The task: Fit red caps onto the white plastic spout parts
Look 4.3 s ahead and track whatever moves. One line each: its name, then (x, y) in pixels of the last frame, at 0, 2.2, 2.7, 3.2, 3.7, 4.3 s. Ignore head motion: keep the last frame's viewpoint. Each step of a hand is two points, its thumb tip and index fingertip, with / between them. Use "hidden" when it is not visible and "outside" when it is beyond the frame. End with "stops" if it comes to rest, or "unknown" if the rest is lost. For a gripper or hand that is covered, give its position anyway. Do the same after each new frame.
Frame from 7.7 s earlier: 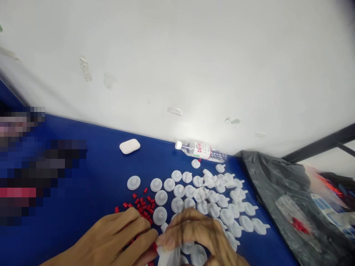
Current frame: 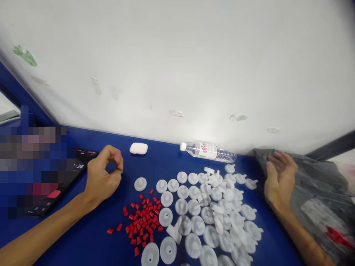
white plastic spout: hidden (165, 181) (169, 181) (165, 184) (153, 204) (144, 182)
small red cap: hidden hidden (143, 199) (152, 186) (139, 215) hidden
right hand: (267, 166)/(277, 157) (156, 188)/(155, 175) (165, 189)/(161, 179) (159, 195)/(154, 178) (143, 216)/(147, 194) (164, 183)/(158, 175)

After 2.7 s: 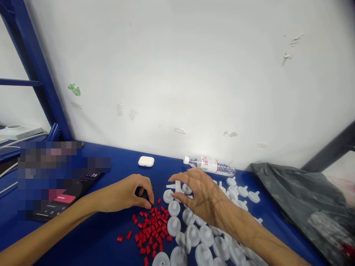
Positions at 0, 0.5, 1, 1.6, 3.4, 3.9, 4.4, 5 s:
white plastic spout: (177, 186) (173, 189) (167, 195) (157, 183) (152, 176) stops
small red cap: (152, 205) (163, 189) (160, 196) hidden (152, 171) stops
white plastic spout: hidden hidden hidden hidden (176, 186) (173, 193) (170, 188) (152, 194)
left hand: (153, 207)/(152, 205) (166, 190)/(163, 190) (159, 199)/(173, 192) (163, 188)/(165, 180) unknown
right hand: (173, 194)/(170, 183) (167, 201)/(164, 182) (160, 204)/(162, 186) (174, 183)/(168, 177) (165, 195)/(167, 182) (159, 203)/(163, 186) (158, 202)/(165, 185) (177, 206)/(177, 206)

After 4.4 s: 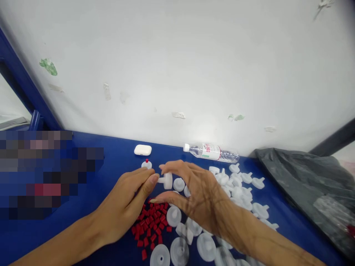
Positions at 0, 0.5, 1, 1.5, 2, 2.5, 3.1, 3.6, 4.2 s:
white plastic spout: (167, 180) (147, 186) (149, 183) stops
white plastic spout: (174, 199) (174, 199) (180, 184) (177, 188) (176, 188) (175, 177) (169, 187) (168, 189) (162, 181)
small red cap: hidden hidden hidden (160, 185) (166, 185) (163, 179) hidden hidden (163, 176)
right hand: (153, 197)/(162, 176) (177, 195)/(176, 196) (179, 186)/(177, 186) (165, 199)/(168, 180) (165, 201)/(168, 181) (165, 185)/(166, 172) (160, 189)/(160, 186) (154, 191)/(161, 188) (181, 182)/(180, 184)

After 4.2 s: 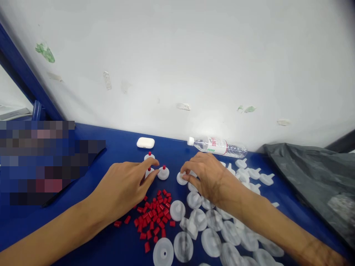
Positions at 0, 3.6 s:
right hand: (184, 176)/(183, 178) (171, 177)/(162, 168)

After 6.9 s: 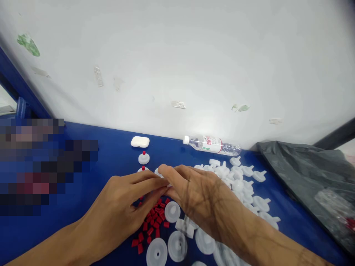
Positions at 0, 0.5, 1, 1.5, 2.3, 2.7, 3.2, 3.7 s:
white plastic spout: hidden (173, 175) (171, 168) (168, 176) (188, 160) (188, 163) stops
small red cap: hidden hidden (159, 172) (156, 172) (179, 163) (183, 159) (190, 160) hidden
white plastic spout: hidden hidden hidden hidden (189, 184) (189, 184) (189, 183) (188, 176)
right hand: (172, 182)/(157, 172) (171, 180)/(154, 164) (154, 183)/(162, 159) (157, 186)/(159, 166) (183, 164)/(179, 162) (183, 161)/(182, 161) (191, 187)/(189, 182) (191, 177)/(189, 176)

